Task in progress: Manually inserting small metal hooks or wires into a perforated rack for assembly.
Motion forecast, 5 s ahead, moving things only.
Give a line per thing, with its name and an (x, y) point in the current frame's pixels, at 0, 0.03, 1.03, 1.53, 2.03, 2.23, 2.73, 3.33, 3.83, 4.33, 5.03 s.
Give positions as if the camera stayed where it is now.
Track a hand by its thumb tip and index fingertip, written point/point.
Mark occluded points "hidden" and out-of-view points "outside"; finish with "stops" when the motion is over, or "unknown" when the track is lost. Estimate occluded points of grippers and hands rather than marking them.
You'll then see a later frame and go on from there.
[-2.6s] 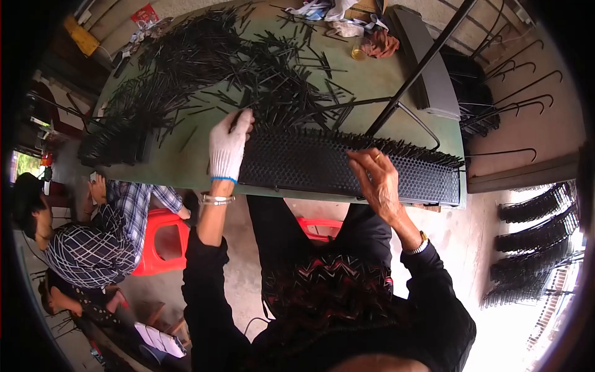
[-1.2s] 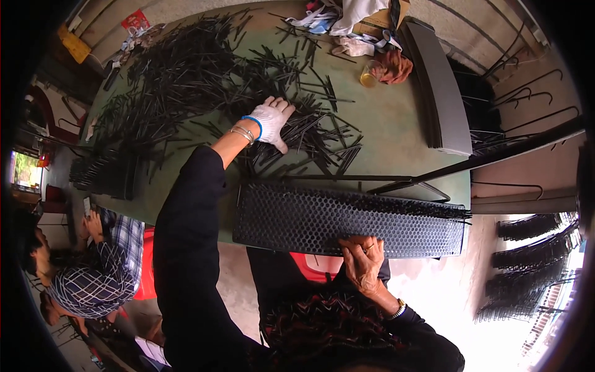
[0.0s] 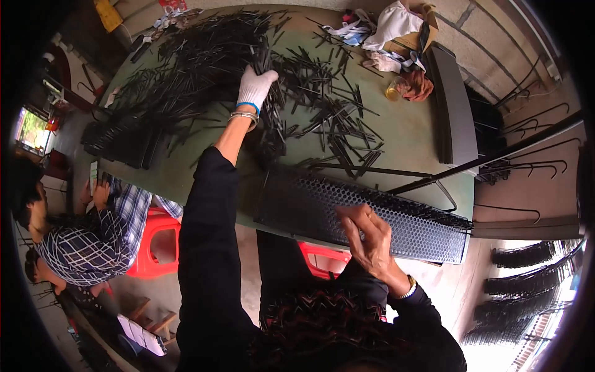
bundle of thin black rods: (259, 63) (258, 61) (249, 124) (244, 126) (215, 123) (231, 134) (233, 144) (233, 153) (209, 150) (227, 155) (234, 168)
left hand: (278, 77)/(268, 67) (272, 73)/(264, 65) (238, 107)/(248, 104) (223, 105)/(232, 107) (230, 126)/(230, 122) (230, 139)/(234, 132) (239, 139)/(240, 141) (224, 132)/(233, 139) (220, 147)/(217, 142) (239, 167)/(231, 158) (230, 148)/(236, 154)
right hand: (349, 217)/(342, 209) (342, 207)/(335, 198) (251, 123)/(250, 116) (249, 115)/(249, 131) (224, 132)/(248, 113) (207, 147)/(231, 123) (235, 152)/(243, 124) (239, 167)/(243, 133) (217, 169)/(239, 124) (200, 159)/(213, 144) (237, 104)/(242, 114)

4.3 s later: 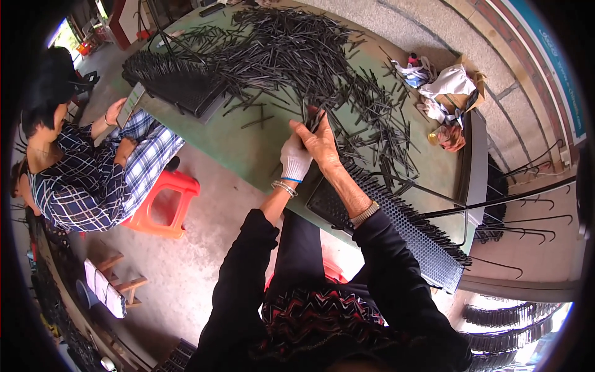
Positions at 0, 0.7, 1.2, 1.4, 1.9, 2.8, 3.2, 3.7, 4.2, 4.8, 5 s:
bundle of thin black rods: (310, 126) (314, 141) (301, 129) (310, 124) (303, 134) (259, 128) (263, 141) (278, 131) (285, 144) (377, 224) (390, 240)
left hand: (311, 140)/(305, 128) (316, 120)/(319, 128) (315, 124)/(310, 121) (323, 125)/(313, 114) (293, 107)/(306, 107) (277, 126)/(270, 123) (273, 131)/(269, 128) (295, 134)/(289, 129) (294, 142)/(289, 132) (381, 226)/(384, 223) (399, 247)/(400, 244)
right hand: (292, 122)/(305, 111) (349, 84)/(345, 94) (294, 106)/(310, 83) (302, 99)/(308, 100) (303, 104)/(305, 105) (294, 142)/(293, 137) (293, 137)/(297, 132) (310, 137)/(311, 128) (303, 149)/(311, 124) (398, 230)/(392, 217) (406, 237)/(403, 230)

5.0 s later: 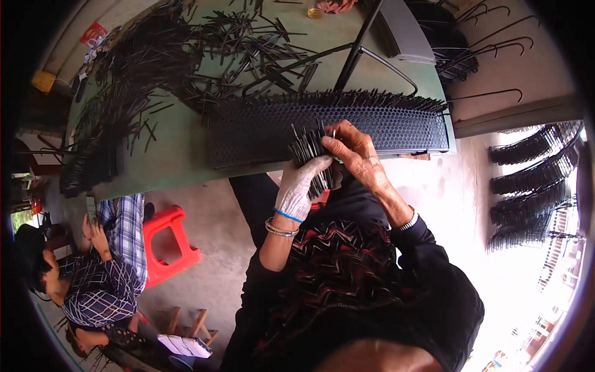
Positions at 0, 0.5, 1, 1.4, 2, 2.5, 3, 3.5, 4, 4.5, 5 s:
bundle of thin black rods: (312, 156) (311, 150) (304, 155) (307, 150) (298, 148) (299, 150) (303, 150) (305, 149) (313, 151) (318, 144) (303, 153)
small pinch of black rods: hidden hidden (328, 154) (335, 148) (332, 89) (327, 89) (315, 86) hidden hidden hidden hidden
left hand: (327, 156)/(330, 151) (327, 152)/(331, 149) (319, 151)/(324, 145) (323, 147)/(327, 142) (307, 141)/(311, 139) (312, 147)/(317, 147) (316, 147)/(322, 147) (319, 147)/(324, 147) (327, 151)/(330, 151) (332, 148)/(332, 144) (315, 150)/(314, 142)
right hand: (326, 141)/(323, 134) (331, 131)/(327, 129) (332, 133)/(329, 135) (338, 131)/(336, 130) (341, 80)/(341, 76) (337, 83)/(334, 77) (319, 86)/(316, 76) (317, 90)/(319, 72) (328, 118)/(325, 119) (333, 119)/(333, 119) (319, 121)/(319, 124)

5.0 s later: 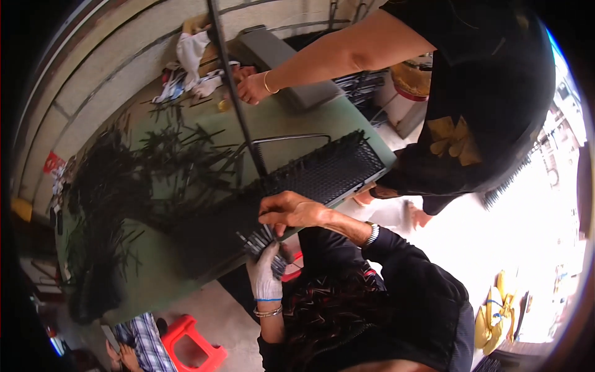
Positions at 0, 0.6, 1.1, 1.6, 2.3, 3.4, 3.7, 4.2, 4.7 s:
small pinch of black rods: hidden (272, 233) (279, 236) (280, 238) (262, 185) (234, 189) (230, 191) stops
right hand: (262, 221)/(264, 222) (268, 220)/(268, 220) (275, 222)/(272, 223) (274, 226)/(273, 223) (265, 179)/(263, 175) (236, 180)/(233, 177) (230, 186)/(227, 182) (228, 188)/(228, 182) (230, 191)/(232, 182)

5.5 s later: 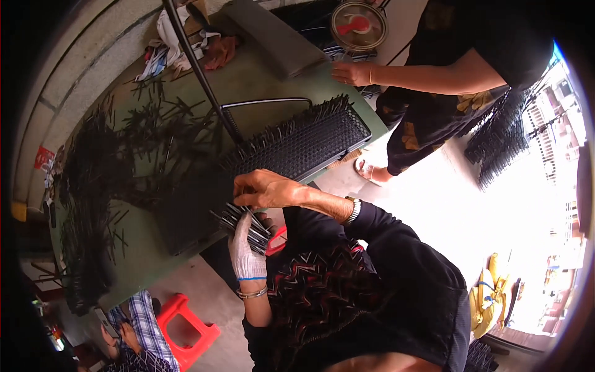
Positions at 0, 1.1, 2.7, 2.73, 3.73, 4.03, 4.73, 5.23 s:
small pinch of black rods: hidden hidden (234, 155) (230, 155) (213, 162) (214, 162) hidden hidden
right hand: (238, 204)/(238, 199) (245, 196)/(244, 194) (237, 147)/(235, 144) (233, 146)/(230, 143) (218, 157)/(213, 153) (218, 159)/(212, 152) (233, 200)/(232, 199) (235, 198)/(234, 197)

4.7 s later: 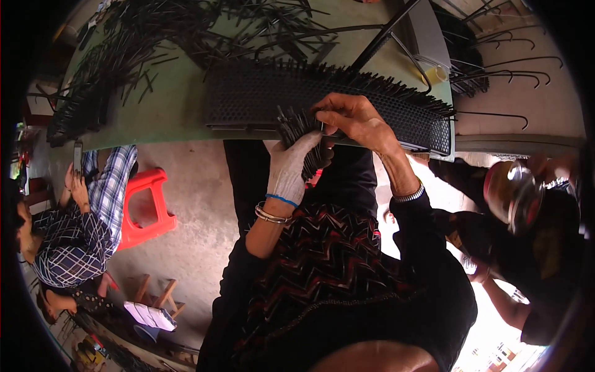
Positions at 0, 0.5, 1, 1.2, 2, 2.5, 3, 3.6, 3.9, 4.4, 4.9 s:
bundle of thin black rods: (301, 137) (298, 138) (306, 142) (307, 143) (297, 142) (296, 139) (292, 139) (292, 141) (294, 145) (292, 153) (297, 151)
small pinch of black rods: (322, 126) (319, 126) (309, 60) (304, 61) (298, 60) (291, 62) (293, 59) (293, 61) (294, 62) hidden hidden
left hand: (315, 130)/(317, 127) (312, 129)/(316, 129) (312, 132)/(323, 129) (312, 133)/(322, 130) (307, 131)/(317, 131) (304, 128)/(314, 129) (302, 129)/(310, 129) (301, 131)/(309, 131) (304, 134)/(312, 135) (304, 144)/(310, 143) (314, 147)/(317, 146)
right hand: (318, 115)/(313, 113) (320, 114)/(317, 112) (324, 49)/(322, 45) (317, 49)/(317, 46) (306, 58)/(304, 52) (298, 60)/(296, 53) (300, 62)/(297, 54) (298, 60)/(298, 54) (299, 61)/(300, 55) (310, 106)/(309, 94) (310, 128)/(317, 124)

